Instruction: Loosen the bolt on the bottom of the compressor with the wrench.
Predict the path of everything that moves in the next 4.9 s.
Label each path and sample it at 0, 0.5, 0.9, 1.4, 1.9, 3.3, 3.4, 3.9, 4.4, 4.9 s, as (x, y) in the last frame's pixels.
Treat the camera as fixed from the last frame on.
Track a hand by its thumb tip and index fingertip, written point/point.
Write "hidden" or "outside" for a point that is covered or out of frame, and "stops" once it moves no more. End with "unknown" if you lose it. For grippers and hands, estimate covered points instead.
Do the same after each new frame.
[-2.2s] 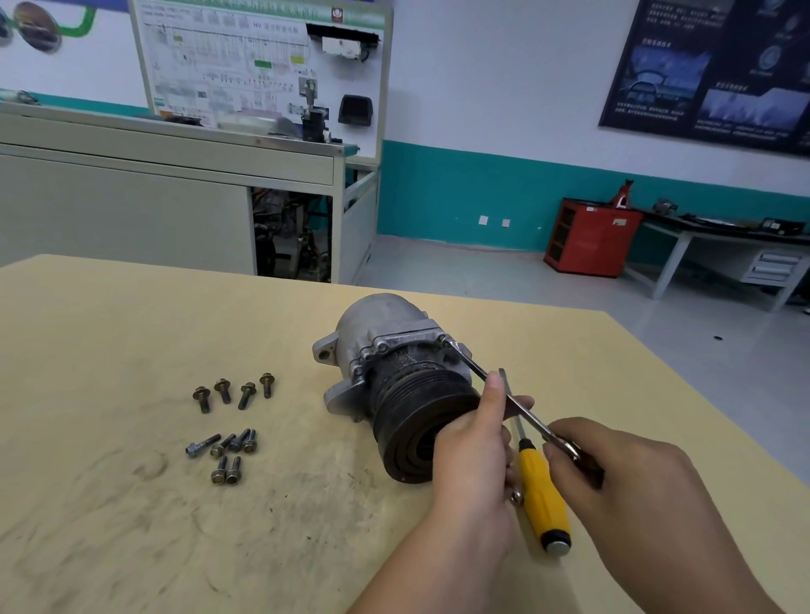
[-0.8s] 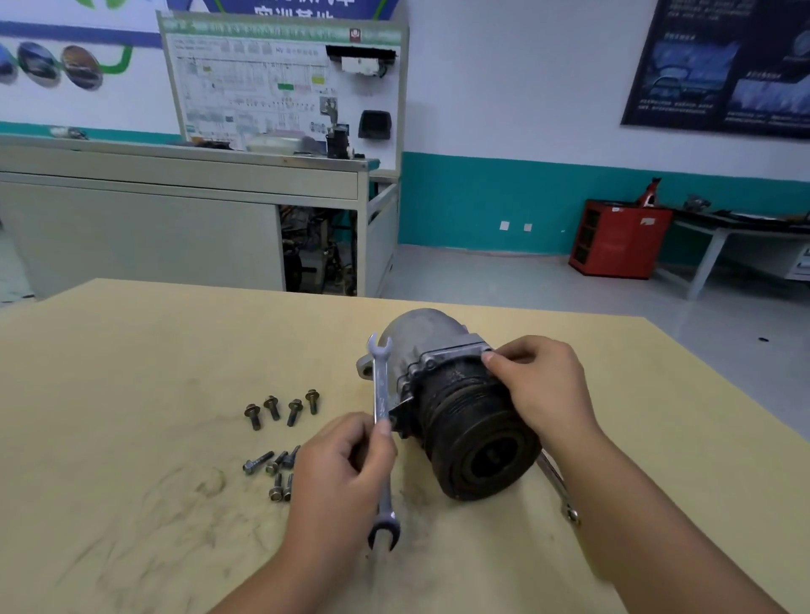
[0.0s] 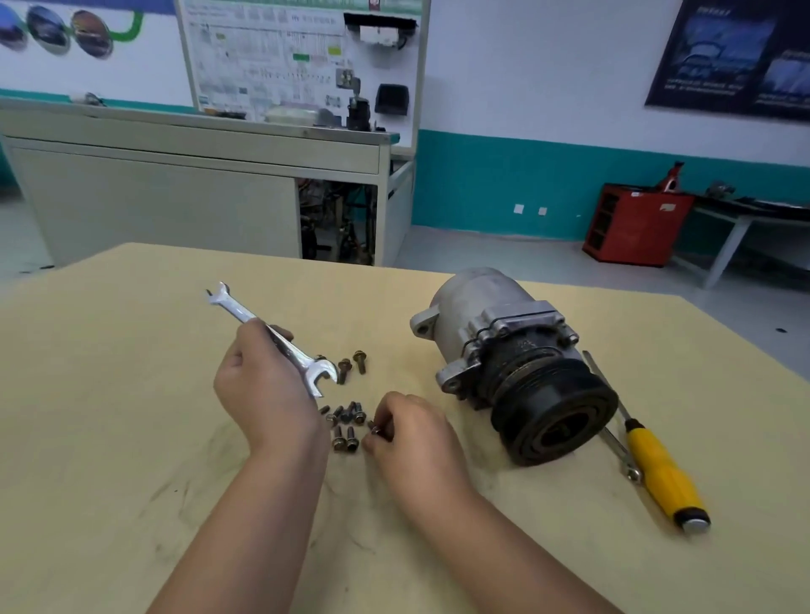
grey compressor with black pulley: (513, 361) (513, 361) (513, 361) (527, 357) (521, 364) (518, 366) (519, 368) (522, 368) (511, 335) (521, 368)
open-end wrench: (275, 337) (333, 338) (465, 365) (649, 353) (654, 387) (676, 346) (674, 340) (663, 309) (489, 358) (657, 397)
short steel bolt: (375, 428) (365, 434) (358, 438) (348, 444) stops
left hand: (270, 336)/(292, 349) (332, 328)/(360, 354) (480, 356)/(497, 369) (571, 446)/(507, 314) (528, 433)/(502, 300) (500, 427)/(506, 304) (501, 431)/(506, 307) (507, 440)/(507, 313) (495, 442)/(472, 391) (513, 439)/(501, 312)
right hand: (367, 422)/(374, 419) (390, 411)/(374, 413) (432, 392)/(440, 436) (645, 366)/(622, 381) (656, 387)/(649, 407) (700, 348)/(689, 318) (697, 326)/(696, 311) (681, 268)/(689, 269) (498, 362)/(490, 350) (672, 395)/(634, 378)

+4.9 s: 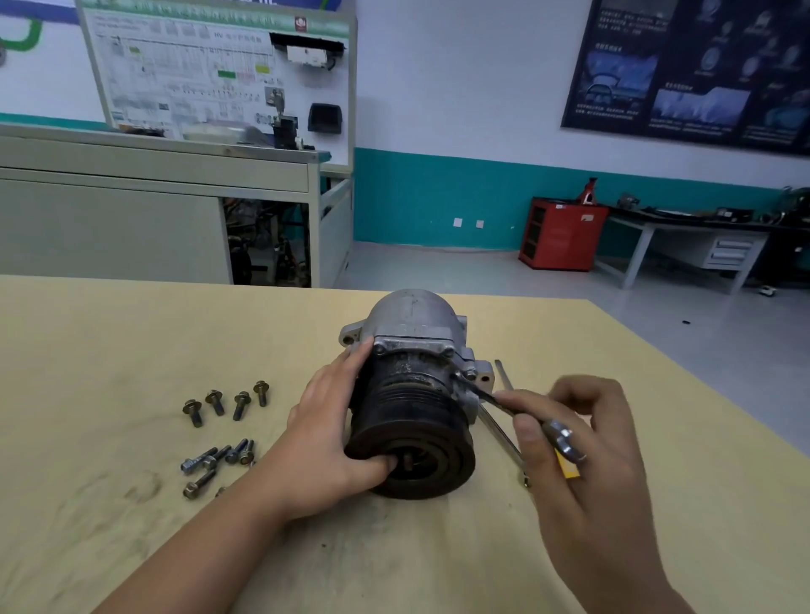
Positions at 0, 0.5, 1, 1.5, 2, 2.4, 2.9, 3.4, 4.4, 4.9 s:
open-end wrench: (513, 409) (508, 463) (512, 460) (517, 454) (525, 456) (527, 452) (485, 451) (482, 449) (495, 436) (504, 445)
left hand: (397, 463)/(381, 332) (394, 457)/(376, 341) (396, 455)/(365, 340) (395, 462)/(370, 339) (393, 461)/(369, 338) (392, 458)/(370, 338) (393, 459)/(372, 335) (396, 460)/(373, 337) (373, 397)/(366, 340) (374, 407)/(367, 342)
right hand: (523, 406)/(495, 391) (507, 488)/(499, 520) (507, 487)/(492, 509) (514, 473)/(503, 490) (524, 466)/(501, 469) (518, 438)/(518, 453) (461, 446)/(470, 472) (465, 453)/(474, 483) (491, 448)/(493, 469) (494, 443)/(476, 472)

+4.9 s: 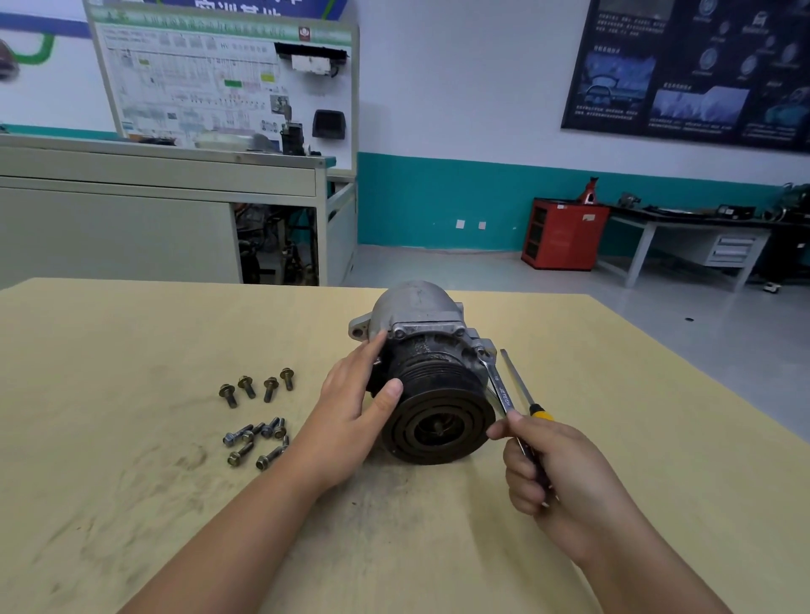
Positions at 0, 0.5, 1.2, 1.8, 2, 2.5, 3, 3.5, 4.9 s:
right hand: (503, 414)/(487, 438) (499, 400)/(488, 413) (508, 413)/(480, 435) (519, 406)/(494, 434) (514, 407)/(501, 439) (503, 412)/(504, 428) (510, 408)/(495, 410) (491, 397)/(494, 406) (490, 406)/(494, 422)

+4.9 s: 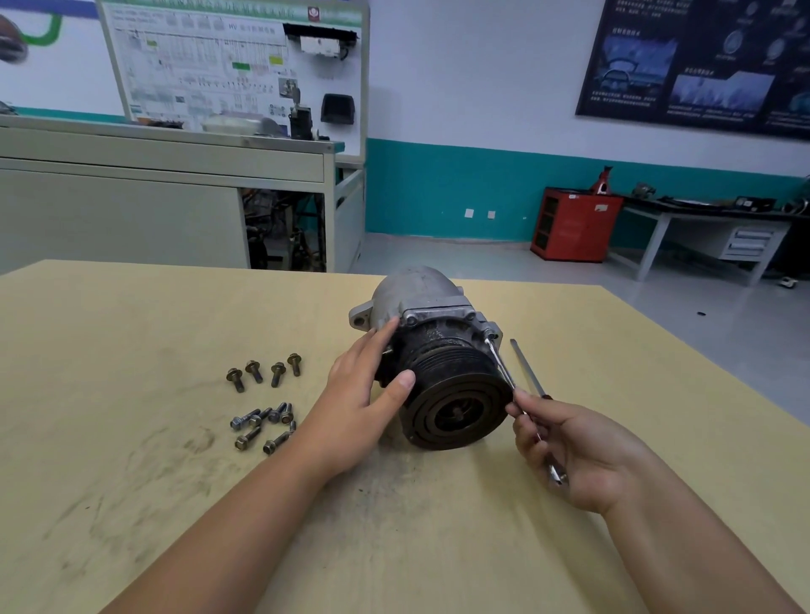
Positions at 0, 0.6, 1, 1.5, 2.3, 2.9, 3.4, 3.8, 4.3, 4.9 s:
open-end wrench: (519, 400) (530, 401) (532, 400) (535, 398) (528, 398) (540, 400) (539, 395) (536, 395) (550, 391) (536, 392)
left hand: (408, 374)/(398, 314) (409, 370)/(400, 311) (409, 373)/(402, 313) (558, 423)/(501, 475) (593, 459)/(557, 494) (575, 458)/(595, 499) (576, 424)/(610, 481) (580, 433)/(605, 489) (591, 420)/(617, 463) (562, 413)/(619, 477)
right hand: (502, 396)/(505, 413) (524, 398)/(494, 407) (522, 403)/(503, 410) (539, 411)/(508, 408) (520, 389)/(519, 410) (523, 385)/(524, 419) (522, 384)/(533, 413) (520, 384)/(523, 412) (533, 375)/(524, 395) (525, 377)/(522, 404)

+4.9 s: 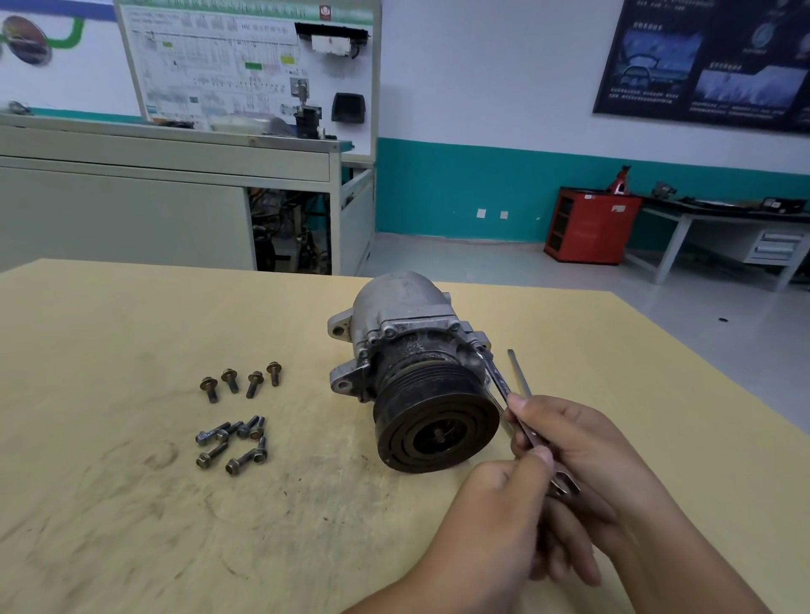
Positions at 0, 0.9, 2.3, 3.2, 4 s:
open-end wrench: (519, 418) (517, 410) (562, 389) (545, 397) (495, 345)
left hand: (547, 444)/(609, 524) (539, 444)/(580, 505) (405, 388)/(405, 346) (311, 339)/(325, 324) (339, 349)/(353, 350)
right hand: (507, 401)/(503, 431) (514, 402)/(497, 429) (557, 388)/(547, 423) (541, 395)/(536, 330) (442, 385)/(465, 370)

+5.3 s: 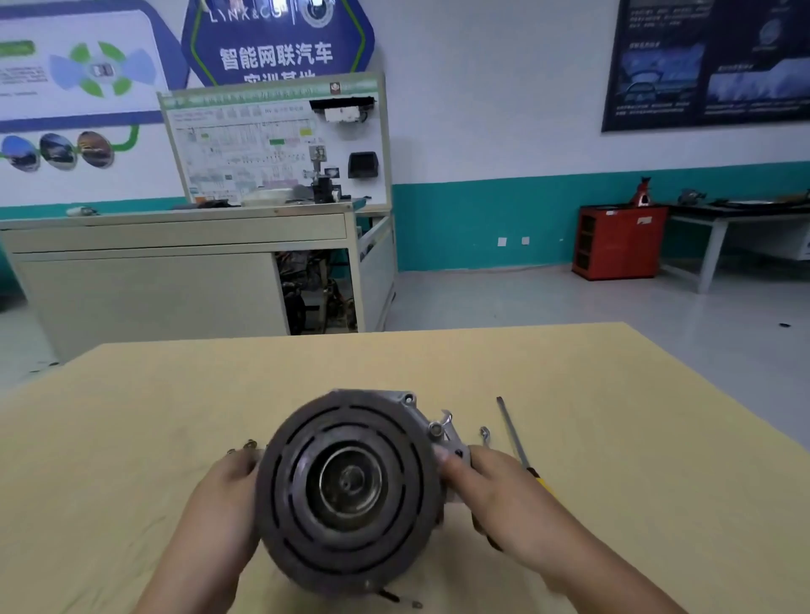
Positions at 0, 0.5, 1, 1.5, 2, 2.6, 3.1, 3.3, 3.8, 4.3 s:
grey compressor with black pulley: (358, 487) (391, 414) (395, 415) (395, 413) (396, 414) (390, 433) (389, 441) stops
open-end wrench: (453, 434) (504, 473) (460, 477) (470, 475) (481, 518) stops
offset ring wrench: (486, 438) (486, 438) (486, 438) (486, 438) (488, 463) (500, 397) (506, 416) (505, 385) (472, 451) (461, 522)
left hand: (283, 461)/(290, 478) (333, 382)/(344, 399) (328, 386)/(349, 389) (437, 460)/(356, 370) (414, 458)/(354, 373) (368, 494)/(360, 386) (350, 503)/(355, 385) (361, 505)/(360, 394) (370, 510)/(361, 383) (365, 504)/(358, 383)
right hand: (429, 446)/(444, 485) (436, 372)/(464, 439) (433, 397)/(436, 465) (471, 512)/(460, 505) (513, 465)/(506, 460) (512, 406)/(510, 430) (528, 409)/(500, 369) (542, 413)/(510, 398) (490, 426)/(475, 424) (457, 455)/(481, 476)

